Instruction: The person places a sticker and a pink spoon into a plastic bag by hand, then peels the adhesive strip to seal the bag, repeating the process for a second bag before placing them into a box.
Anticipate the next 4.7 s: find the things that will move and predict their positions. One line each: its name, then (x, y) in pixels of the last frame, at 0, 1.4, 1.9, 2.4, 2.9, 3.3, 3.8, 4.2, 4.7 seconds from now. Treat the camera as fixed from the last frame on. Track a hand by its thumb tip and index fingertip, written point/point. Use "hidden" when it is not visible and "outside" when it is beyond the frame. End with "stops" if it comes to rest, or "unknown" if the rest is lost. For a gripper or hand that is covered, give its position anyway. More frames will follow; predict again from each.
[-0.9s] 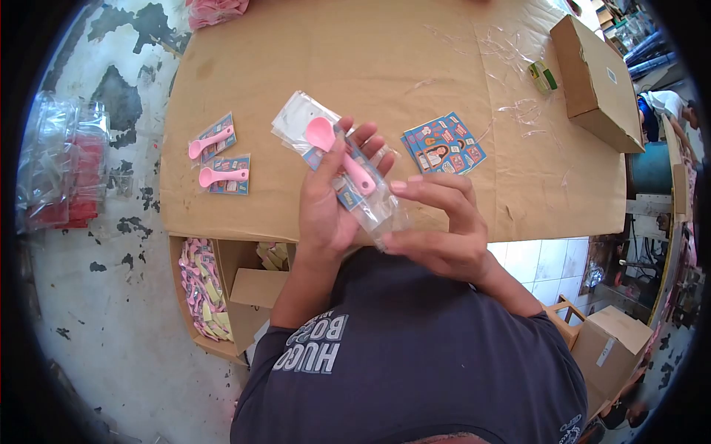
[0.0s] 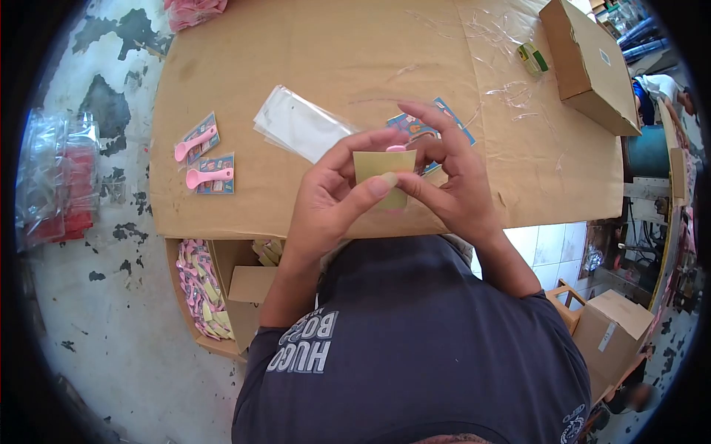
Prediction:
clear bag with pink spoon and sticker card: (384, 175) (379, 197) (365, 190) (377, 197) (388, 196) (321, 168) (203, 162) (204, 174) hidden
clear bag with pink spoon and sticker card: (197, 140) (197, 140) (197, 140) (197, 140) (197, 140) (197, 140) (197, 140) (187, 151) hidden
clear bag with pink spoon and sticker card: (211, 175) (211, 175) (211, 175) (211, 175) (211, 175) (211, 175) (211, 175) (210, 192) hidden
thin adhesive backing strip: (380, 102) (501, 106) hidden hidden hidden hidden hidden hidden hidden
left hand: (386, 175)/(392, 129) (392, 177)/(371, 130) (366, 171)/(367, 151) (350, 175)/(356, 159) (374, 180)/(367, 163) (300, 175)/(308, 152) (217, 155)/(197, 128) (216, 164)/(191, 139) (194, 259)/(182, 253)
right hand: (394, 174)/(407, 110) (521, 89)/(518, 77) (393, 172)/(390, 156) (407, 166)/(399, 162) (412, 178)/(411, 164) (404, 176)/(409, 150) (418, 157)/(422, 149) (425, 168)/(424, 161) (438, 162)/(438, 155)

